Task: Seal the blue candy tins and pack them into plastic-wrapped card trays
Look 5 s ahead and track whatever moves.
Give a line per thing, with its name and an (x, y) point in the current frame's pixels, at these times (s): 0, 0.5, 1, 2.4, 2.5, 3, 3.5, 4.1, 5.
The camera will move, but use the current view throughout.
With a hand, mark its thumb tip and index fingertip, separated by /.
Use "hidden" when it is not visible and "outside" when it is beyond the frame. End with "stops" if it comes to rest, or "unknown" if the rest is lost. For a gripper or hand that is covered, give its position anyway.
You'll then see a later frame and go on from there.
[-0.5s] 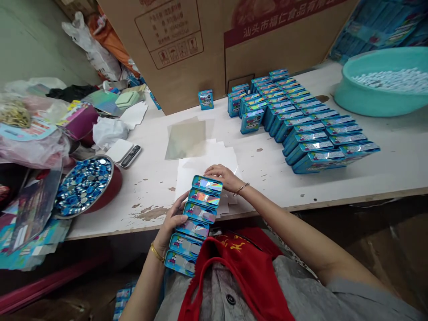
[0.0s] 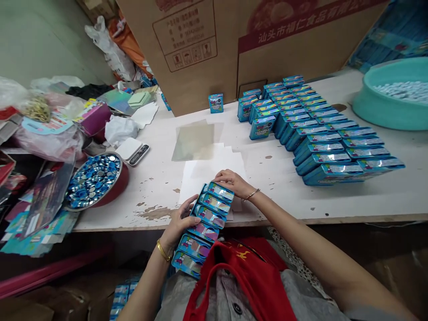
card tray filled with blue candy tins: (203, 229) (195, 212) (189, 212) (189, 212) (189, 212) (189, 212) (189, 212) (189, 212) (204, 180)
clear plastic sleeve: (217, 183) (214, 179) (214, 169) (205, 172) (206, 171) (209, 168) (219, 166) (215, 177) (207, 174)
left hand: (199, 218)/(199, 195) (192, 201)/(197, 190) (197, 174)/(199, 173) (192, 178)/(193, 183) (192, 177)/(193, 182) (191, 182)/(194, 181) (193, 184)/(192, 189) (188, 191)/(185, 198) (188, 188)/(192, 186)
right hand: (215, 182)/(211, 185) (219, 178)/(211, 176) (223, 181)/(222, 186) (217, 189)/(216, 196) (218, 190)/(216, 196) (213, 198)/(212, 205) (219, 196)/(221, 197) (209, 209)/(211, 215) (226, 184)/(226, 190)

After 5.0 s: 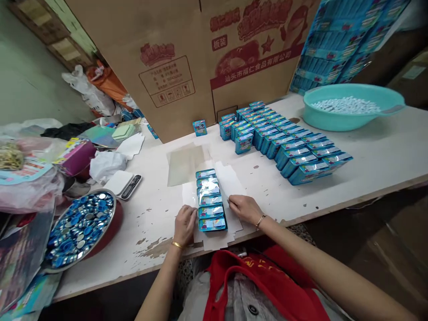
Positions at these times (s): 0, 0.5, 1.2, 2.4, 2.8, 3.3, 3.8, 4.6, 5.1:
card tray filled with blue candy tins: (210, 201) (210, 192) (210, 177) (230, 183) (167, 225) (130, 262) (130, 260) (123, 235) (132, 218)
clear plastic sleeve: (210, 194) (209, 190) (210, 177) (229, 180) (168, 220) (133, 256) (133, 256) (123, 233) (130, 218)
red metal bowl of blue and silver lids: (82, 229) (82, 229) (82, 229) (82, 229) (82, 229) (88, 235) (79, 224) (82, 214) (82, 214)
left hand: (195, 212)/(198, 209) (212, 221)/(205, 201) (213, 200)/(211, 198) (209, 181)/(205, 185) (137, 244)/(139, 246) (66, 275)/(88, 270) (59, 249)/(76, 244) (84, 238)/(78, 247) (202, 246)/(196, 226)
right hand: (230, 201)/(232, 207) (216, 223)/(217, 189) (219, 196)/(218, 185) (261, 183)/(267, 192) (190, 214)/(202, 217) (147, 250)/(163, 250) (147, 249)/(164, 251) (138, 217)/(151, 221) (224, 216)/(221, 201)

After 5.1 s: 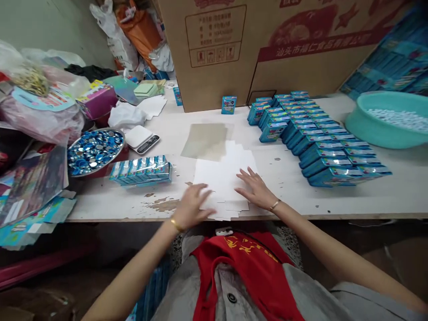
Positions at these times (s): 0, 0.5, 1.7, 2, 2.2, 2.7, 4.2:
white and blue folding card tray: (226, 181) (235, 182) (238, 187) (242, 187) (240, 185) (239, 183) (237, 179)
right hand: (235, 189)/(234, 176) (262, 225)/(256, 204) (271, 219)/(265, 219) (265, 215)/(255, 213) (258, 215)/(250, 213) (260, 223)/(247, 210) (246, 213)/(238, 203)

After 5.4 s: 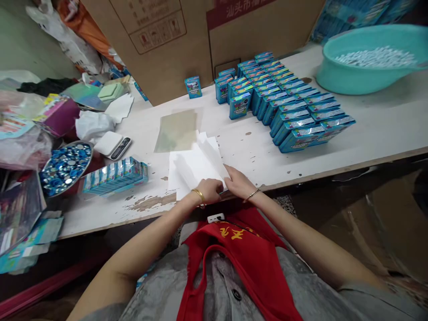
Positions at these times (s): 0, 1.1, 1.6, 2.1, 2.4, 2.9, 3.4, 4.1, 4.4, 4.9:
white and blue folding card tray: (202, 166) (211, 171) (208, 169) (215, 133) (205, 151) (218, 177) (221, 180) (221, 182) (221, 182) (222, 179)
left hand: (220, 201)/(223, 197) (245, 207)/(239, 200) (228, 203)/(231, 198) (234, 196)/(230, 180) (238, 199)/(237, 190) (228, 212)/(233, 200) (206, 171)/(208, 173) (208, 174)/(208, 171) (207, 171)/(210, 170) (209, 174)/(213, 164)
right hand: (225, 178)/(219, 163) (236, 173)/(235, 164) (233, 185)/(235, 174) (235, 175)/(239, 177) (236, 173)/(241, 172) (249, 172)/(245, 156) (244, 172)/(242, 158) (231, 170)/(230, 167) (232, 166)/(229, 167) (238, 162)/(234, 166)

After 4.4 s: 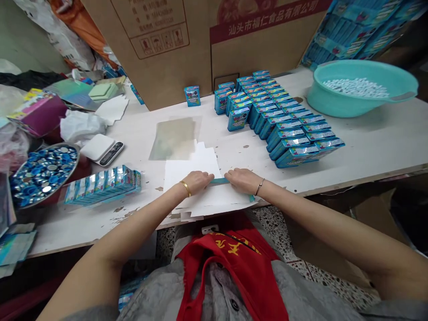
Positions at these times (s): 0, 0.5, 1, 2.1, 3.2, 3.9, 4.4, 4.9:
white and blue folding card tray: (219, 195) (221, 193) (215, 186) (219, 187) (218, 186) (232, 186) (221, 195) (226, 192)
left hand: (205, 184)/(208, 183) (208, 187)/(213, 177) (210, 187)/(209, 188) (210, 198)/(212, 196) (215, 200)/(215, 201) (221, 204)/(226, 203) (213, 190)/(224, 185) (201, 204)/(211, 203)
right hand: (232, 180)/(228, 180) (238, 176)/(233, 179) (229, 195)/(224, 181) (234, 199)/(236, 197) (239, 188)/(247, 171) (252, 190)/(262, 177) (244, 175)/(244, 159) (231, 219)/(234, 214)

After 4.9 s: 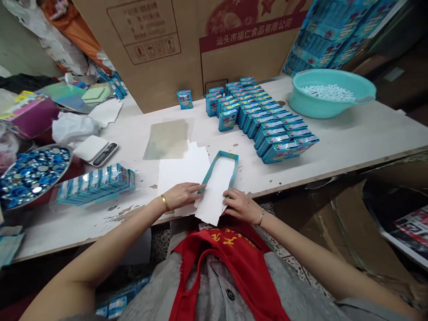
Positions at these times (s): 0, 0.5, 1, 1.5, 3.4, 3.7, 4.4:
white and blue folding card tray: (217, 186) (219, 182) (218, 181) (215, 181) (213, 172) (213, 171) (220, 168)
left hand: (195, 199)/(204, 197) (202, 205)/(216, 207) (205, 208)/(217, 208) (204, 205)/(207, 205) (220, 196)/(218, 199) (217, 196)/(217, 197) (230, 163)/(237, 156)
right hand: (222, 211)/(225, 207) (225, 210)/(225, 203) (223, 200)/(226, 202) (226, 198)/(220, 197) (223, 196)/(221, 194) (225, 184)/(222, 174) unknown

